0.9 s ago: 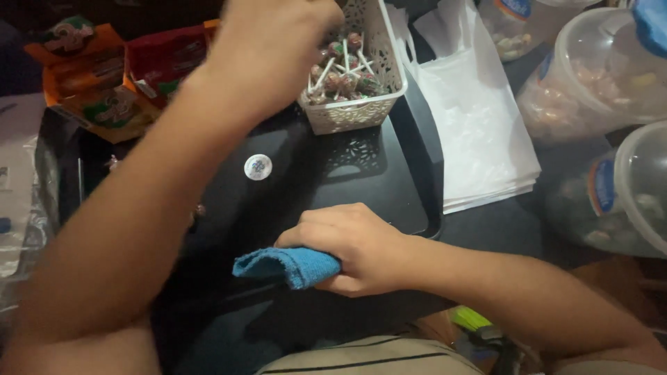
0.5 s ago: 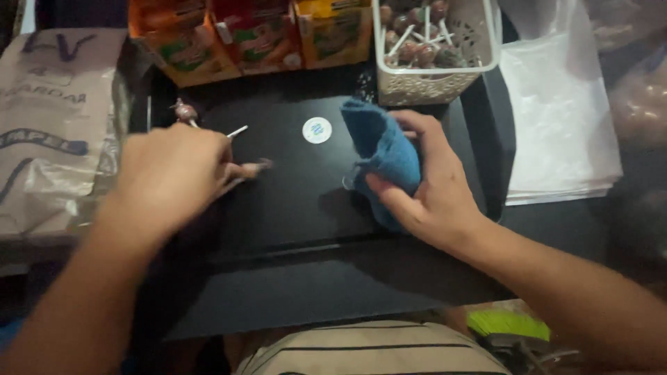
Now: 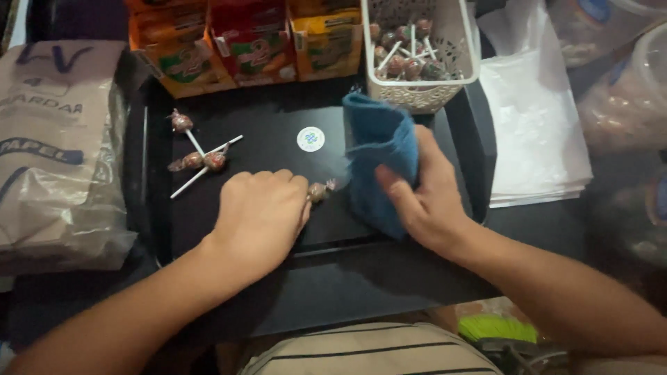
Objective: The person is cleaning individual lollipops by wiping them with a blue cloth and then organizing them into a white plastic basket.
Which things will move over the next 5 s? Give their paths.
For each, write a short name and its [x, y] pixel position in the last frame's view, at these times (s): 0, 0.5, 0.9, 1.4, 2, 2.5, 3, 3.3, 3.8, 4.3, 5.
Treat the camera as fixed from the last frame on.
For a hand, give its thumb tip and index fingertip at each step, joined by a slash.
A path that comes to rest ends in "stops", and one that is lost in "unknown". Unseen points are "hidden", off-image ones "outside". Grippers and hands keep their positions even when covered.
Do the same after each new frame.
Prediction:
blue cloth: [379, 161] [422, 126] [393, 170] [355, 190] [384, 136] [407, 128] [409, 145] [420, 143] [399, 174] [399, 177] [365, 177]
wrapped lollipop with white stick: [318, 193] [348, 168] [393, 132] outside hidden hidden hidden hidden hidden hidden hidden
wrapped lollipop with white stick: [205, 169] [205, 169] [205, 169] [213, 161] [223, 153] [346, 139] [366, 128] [380, 120] [409, 104] [423, 8] [414, 16]
left hand: [311, 203]/[292, 203] [404, 158]/[396, 161] [377, 150]/[397, 120] outside [226, 152]/[208, 142] [317, 160]/[340, 142] [409, 133]/[406, 124] [403, 149]/[420, 125] [380, 126]/[396, 115] outside [197, 156]/[198, 139]
right hand: [389, 170]/[390, 136] [408, 179]/[427, 137] [377, 179]/[383, 165] [373, 206]/[353, 181] [376, 165]/[386, 128] [435, 187]/[429, 126] [431, 157]/[415, 115] [425, 170]/[430, 105] [400, 154]/[396, 154] [397, 164]/[389, 152] [365, 192]/[362, 139]

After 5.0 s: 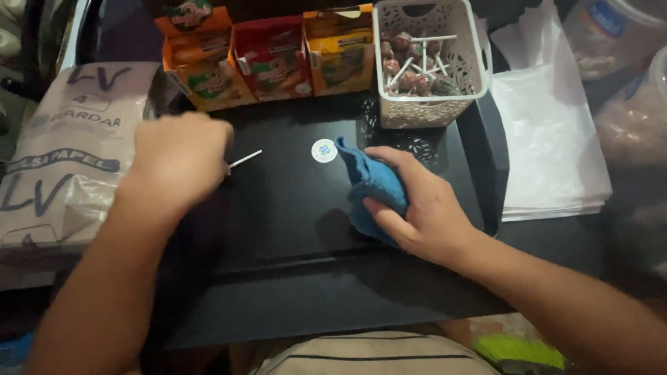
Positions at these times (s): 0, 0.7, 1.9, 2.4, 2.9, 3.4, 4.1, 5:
blue cloth: [372, 190] [412, 164] [393, 204] [394, 202] [368, 216] [451, 143] [448, 183] [383, 193]
wrapped lollipop with white stick: [231, 166] [403, 123] [428, 6] hidden hidden hidden hidden hidden
wrapped lollipop with white stick: [210, 140] [210, 140] [210, 140] [210, 140] [210, 140] [288, 136] hidden [348, 46]
left hand: [218, 167]/[219, 152] [418, 152]/[404, 160] [451, 20]/[417, 34] [448, 68]/[424, 35] [241, 111]/[260, 104] [293, 161]/[295, 158] [402, 201]/[379, 199] [368, 51]/[321, 36]
right hand: [371, 204]/[370, 153] [392, 177]/[424, 119] [380, 184]/[381, 177] [382, 187]/[376, 168] [365, 230]/[358, 175] [456, 175]/[477, 138] [416, 191]/[450, 155] [380, 210]/[388, 204]

